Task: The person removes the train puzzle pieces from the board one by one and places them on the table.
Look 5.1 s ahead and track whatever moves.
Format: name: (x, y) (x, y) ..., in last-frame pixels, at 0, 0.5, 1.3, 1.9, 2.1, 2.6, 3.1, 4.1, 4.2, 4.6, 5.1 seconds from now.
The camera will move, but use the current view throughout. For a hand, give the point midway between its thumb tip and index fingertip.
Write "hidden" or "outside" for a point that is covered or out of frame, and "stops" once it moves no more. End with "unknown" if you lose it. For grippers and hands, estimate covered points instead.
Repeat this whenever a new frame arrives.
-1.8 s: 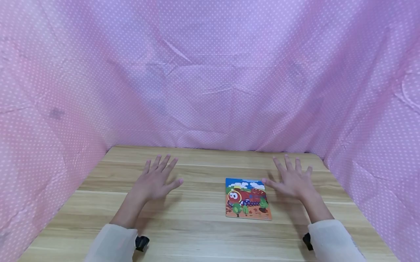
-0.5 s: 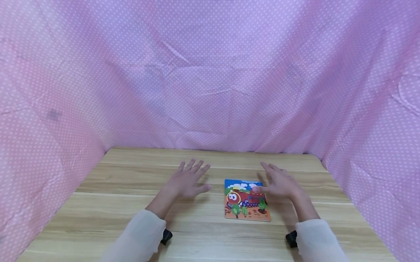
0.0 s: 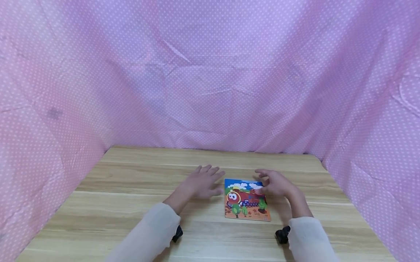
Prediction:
right hand: (254, 183) (258, 190) (256, 188) (256, 188) (256, 188) (255, 188) (250, 191) stops

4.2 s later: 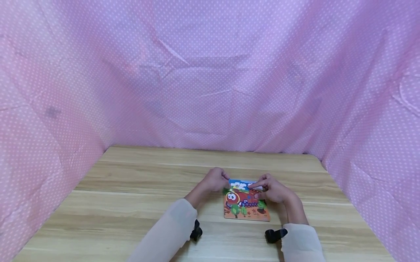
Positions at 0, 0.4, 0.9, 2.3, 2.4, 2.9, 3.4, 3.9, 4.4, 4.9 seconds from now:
puzzle corner piece with sky, cloud and train chimney: (233, 186) (232, 185) (229, 183) (177, 170) (173, 171) (163, 170) stops
left hand: (229, 185) (230, 184) (225, 181) (169, 169) (165, 169) (156, 169) (153, 169) (155, 167) (171, 168) (192, 171)

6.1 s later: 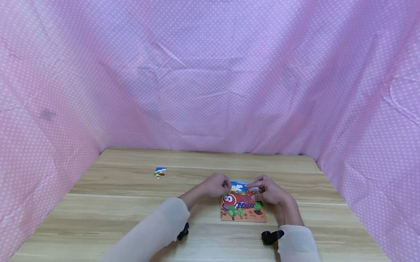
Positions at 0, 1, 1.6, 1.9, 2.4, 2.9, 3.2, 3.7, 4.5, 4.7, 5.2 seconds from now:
puzzle edge piece with white cloud and blue sky: (241, 188) (240, 188) (240, 187) (240, 187) (241, 187) (238, 184) (233, 185) (220, 183) (199, 182) (196, 180) (185, 172)
left hand: (229, 193) (233, 193) (233, 192) (233, 192) (233, 190) (230, 185) (225, 185) (212, 184) (190, 183) (186, 181) (176, 172)

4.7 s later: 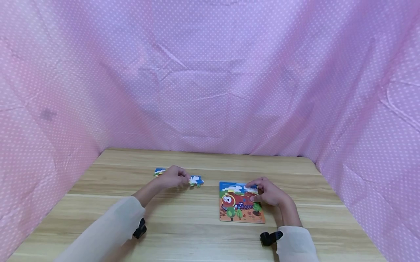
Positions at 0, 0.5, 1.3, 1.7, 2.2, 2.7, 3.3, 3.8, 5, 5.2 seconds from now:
puzzle edge piece with white cloud and blue sky: (196, 180) (185, 172) (179, 170) stops
left hand: (186, 182) (176, 172) (169, 169) (167, 170) (170, 169) (192, 170) (219, 181) (235, 186) (246, 197) (246, 197)

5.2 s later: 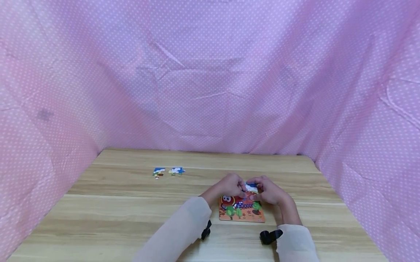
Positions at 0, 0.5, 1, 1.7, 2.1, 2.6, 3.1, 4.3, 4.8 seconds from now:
puzzle corner piece with cloud and red train carriage: (251, 191) (251, 190) (251, 190) (250, 188) (251, 188) (248, 188) (239, 187) (210, 172) (197, 168)
left hand: (245, 197) (245, 196) (245, 196) (244, 195) (243, 195) (240, 194) (232, 192) (206, 177) (192, 171)

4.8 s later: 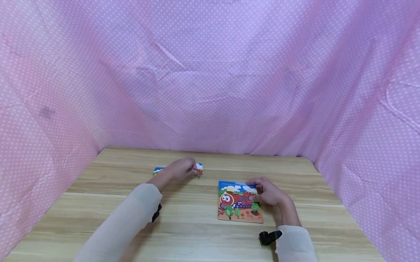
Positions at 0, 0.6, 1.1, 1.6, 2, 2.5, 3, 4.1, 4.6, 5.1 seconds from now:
left hand: (193, 173) (189, 172) (190, 175) (190, 176) (196, 177) (210, 185) (221, 198) (224, 203) stops

